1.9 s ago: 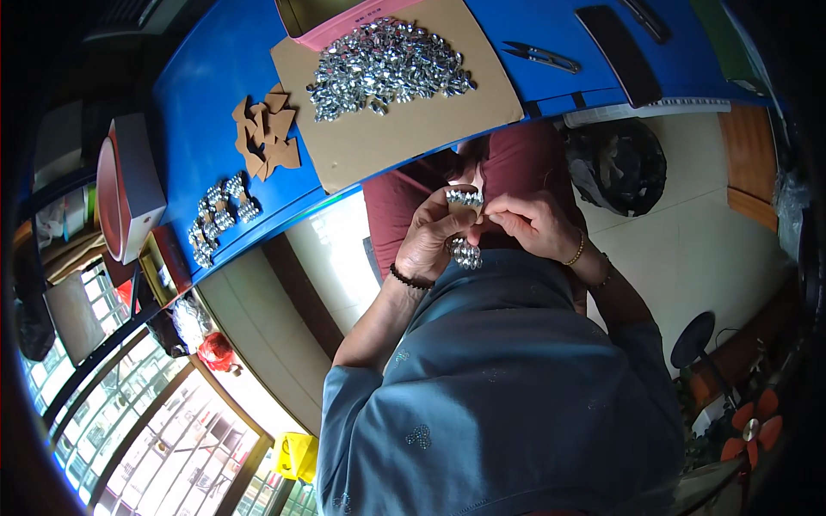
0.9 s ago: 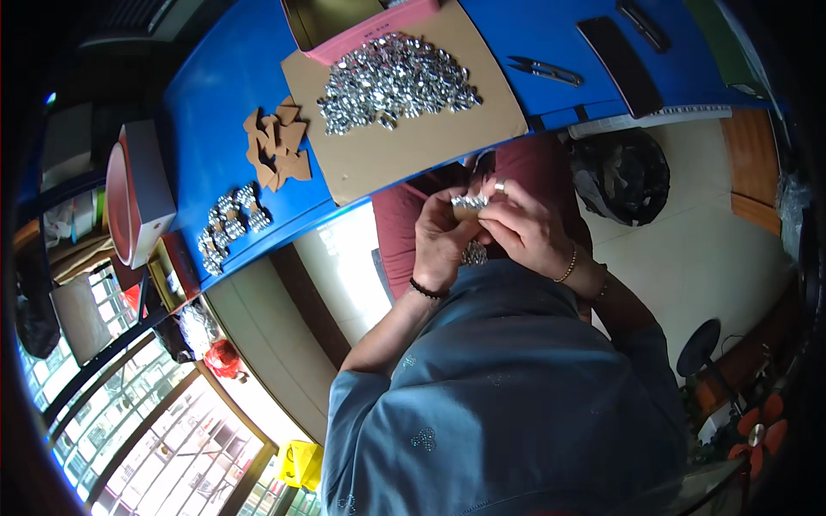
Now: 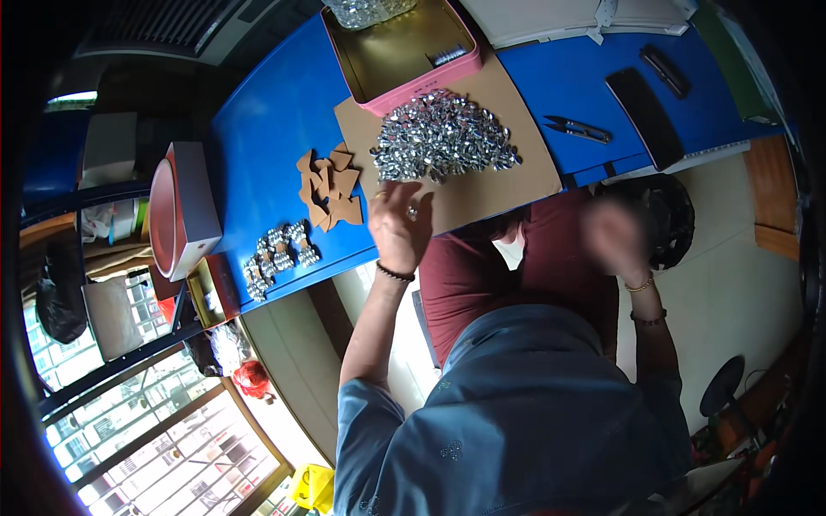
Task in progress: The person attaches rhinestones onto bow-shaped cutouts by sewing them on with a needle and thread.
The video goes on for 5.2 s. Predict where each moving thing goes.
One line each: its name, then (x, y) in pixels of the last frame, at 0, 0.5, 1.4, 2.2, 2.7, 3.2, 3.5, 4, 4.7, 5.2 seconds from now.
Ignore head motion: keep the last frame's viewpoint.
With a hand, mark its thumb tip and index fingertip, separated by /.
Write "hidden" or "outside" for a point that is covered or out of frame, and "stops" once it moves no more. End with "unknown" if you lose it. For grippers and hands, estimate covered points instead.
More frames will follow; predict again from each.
bow-shaped cutout with rhinestones: (410, 210) (399, 227) stops
needle and thread: (578, 210) (500, 203) (490, 209) (486, 206) (483, 204) (476, 205) (476, 204) (483, 209) (485, 199) (477, 202)
left hand: (426, 200)/(418, 188) (453, 192)/(457, 189) (474, 209)/(485, 205) (431, 180)/(430, 172) (449, 195)/(451, 189) (466, 207)/(458, 187) (466, 208)/(457, 187) (491, 225)/(469, 185) (443, 188)/(446, 185) (462, 197)/(468, 199)
right hand: (591, 221)/(590, 222) (506, 209)/(504, 205) (504, 216)/(498, 211) (501, 209)/(504, 216) (492, 214)/(495, 212) (489, 212)/(484, 206) (490, 211)/(485, 205) (489, 207)/(495, 210) (491, 207)/(493, 206) (490, 206)/(488, 203)

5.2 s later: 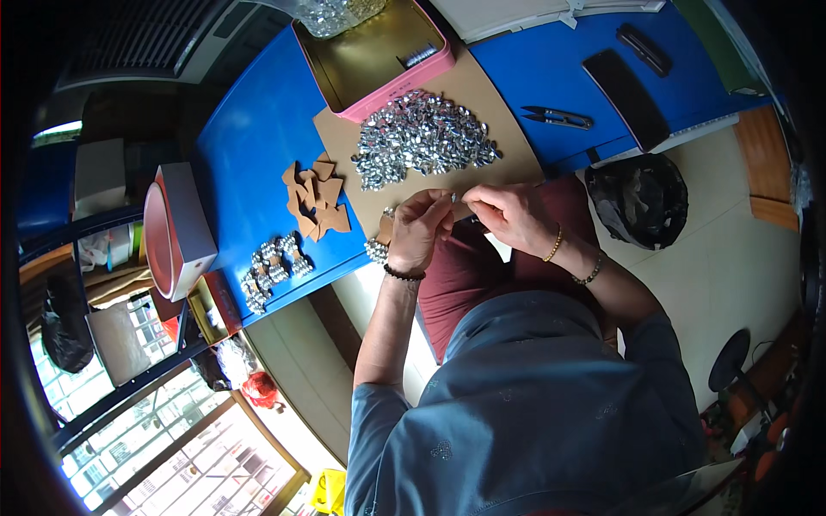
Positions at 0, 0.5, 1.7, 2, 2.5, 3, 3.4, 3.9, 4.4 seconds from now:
left hand: (445, 196)/(452, 197) (446, 197)/(453, 200) (423, 177)/(421, 172) (427, 181)/(429, 178) (448, 197)/(445, 194) (450, 202)/(453, 193) (452, 205)/(454, 194) unknown

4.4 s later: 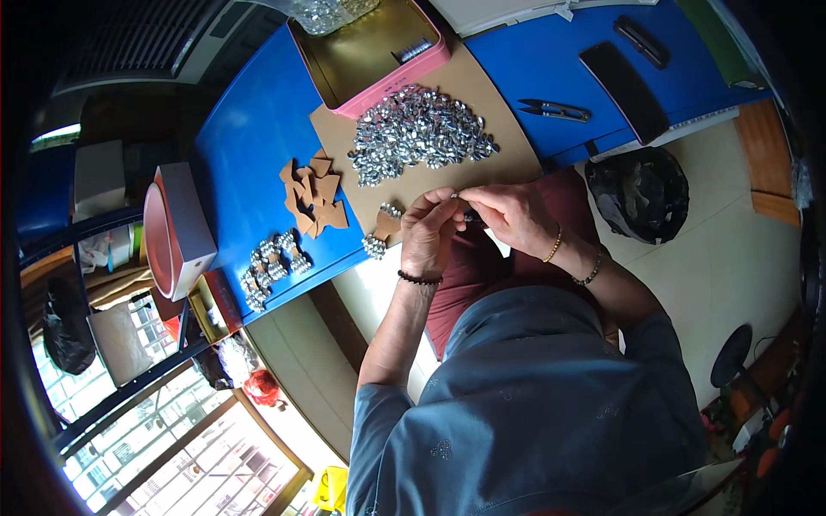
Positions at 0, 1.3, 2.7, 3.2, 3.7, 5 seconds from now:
left hand: (450, 201)/(451, 190) (425, 174)/(422, 168) (469, 208)/(468, 201) (420, 179)/(422, 177) (450, 197)/(449, 191) (445, 193)/(436, 178)

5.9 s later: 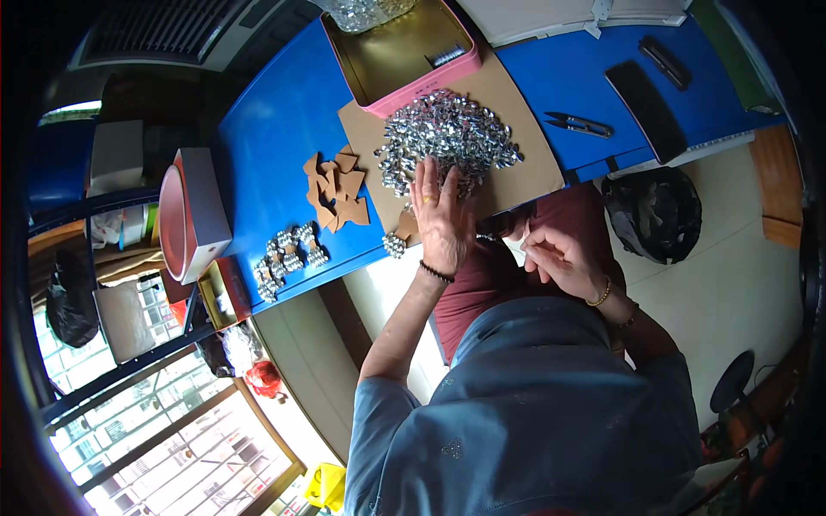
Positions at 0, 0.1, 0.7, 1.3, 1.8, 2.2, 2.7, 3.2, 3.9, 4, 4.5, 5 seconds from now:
bow-shaped cutout with rhinestones: (404, 231) (404, 231) (413, 239) (444, 269) (458, 264) (463, 260) (486, 289) (488, 288) (463, 260) (462, 256) (486, 273) (501, 270)
needle and thread: (523, 248) (531, 263) (582, 376) (488, 244) (495, 244) (496, 244) (499, 245) (590, 229) (701, 211) (691, 210) (667, 230) hidden
left hand: (463, 203)/(454, 176) (459, 228)/(459, 221) (418, 225)/(439, 229) (472, 257)/(475, 244) (482, 258)/(486, 244) (484, 260)/(486, 248) (486, 263)/(488, 246) (494, 264)/(489, 241) (462, 247)/(465, 239) (463, 248)/(471, 246) (487, 266)/(499, 264) (512, 268)/(519, 259)
right hand: (530, 250)/(525, 252) (529, 264)/(525, 267) (604, 413)/(601, 411) (506, 250)/(501, 241) (512, 250)/(510, 247) (515, 252)/(519, 252) (505, 251)/(501, 240) (528, 235)/(527, 233) (744, 197)/(732, 185) (731, 196)/(719, 185) (683, 210)/(677, 206) (636, 231)/(634, 233)

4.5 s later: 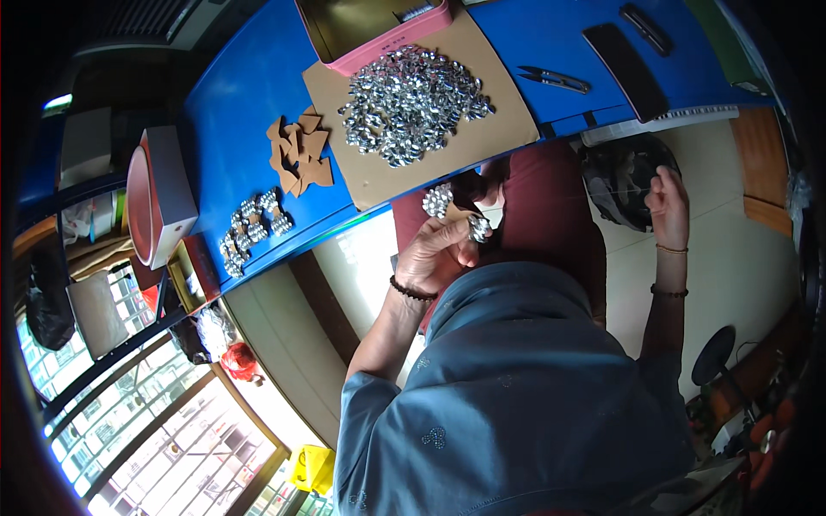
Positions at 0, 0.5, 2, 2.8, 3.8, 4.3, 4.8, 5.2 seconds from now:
bow-shaped cutout with rhinestones: (456, 214) (465, 210) (473, 249) (497, 229) (487, 206) (470, 193) (450, 180) (464, 180)
needle and thread: (648, 191) hidden (504, 235) hidden (526, 216) (535, 212) (543, 208) (487, 193)
left hand: (459, 221)/(471, 220) (485, 222)/(492, 214) (494, 250)/(496, 234) (501, 252)/(511, 244) (503, 229)/(505, 216) (487, 209)/(484, 201) (466, 194)/(464, 185) (480, 195)/(477, 188)
right hand: (665, 172)/(658, 168) (615, 193)/(613, 195) (525, 233)/(518, 232) (530, 241)/(527, 244) (539, 216)/(525, 197) (527, 253)/(528, 252) (554, 205)/(555, 206) (498, 200)/(499, 196)

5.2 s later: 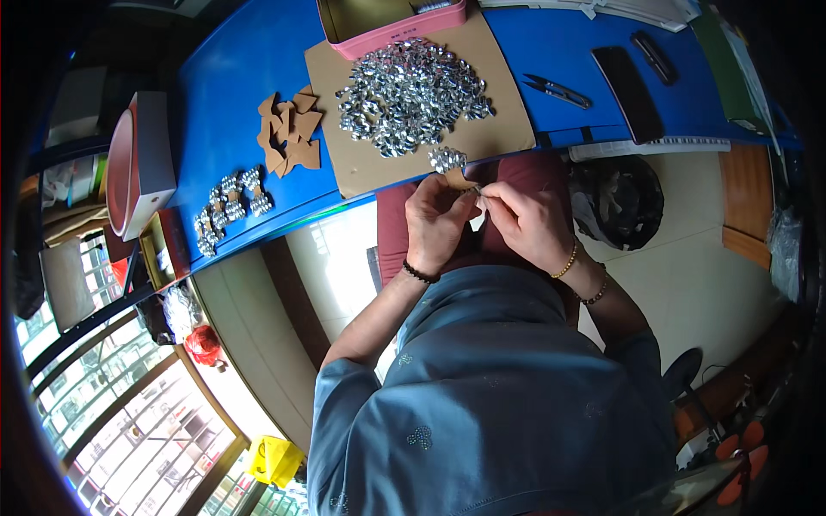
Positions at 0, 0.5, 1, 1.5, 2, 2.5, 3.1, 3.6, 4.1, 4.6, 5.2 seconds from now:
bow-shaped cutout with rhinestones: (456, 177) (456, 176) (460, 176) (466, 182) (470, 186) (488, 200) (476, 195) (456, 189) (486, 254) stops
needle and thread: (479, 192) (481, 190) (486, 191) (486, 194) (488, 196) (505, 190) (527, 184) (637, 183) (499, 225) (489, 231) (488, 235)
left hand: (470, 193)/(468, 186) (471, 192)/(469, 185) (476, 193)/(471, 186) (480, 200)/(471, 194) (482, 204)/(472, 198) (491, 219)/(490, 210) (486, 224)/(488, 209) (458, 222)/(461, 212) (469, 241)/(480, 234) (473, 245)/(472, 240) (473, 248)/(472, 243)
right hand: (489, 200)/(490, 196) (488, 197)/(492, 196) (492, 198)/(495, 196) (495, 197)/(499, 198) (495, 195)/(497, 189) (499, 196)/(492, 194) (552, 153)/(540, 159) (660, 156)/(651, 155) (514, 226)/(515, 220) (509, 238)/(511, 234) (510, 241)/(518, 241)

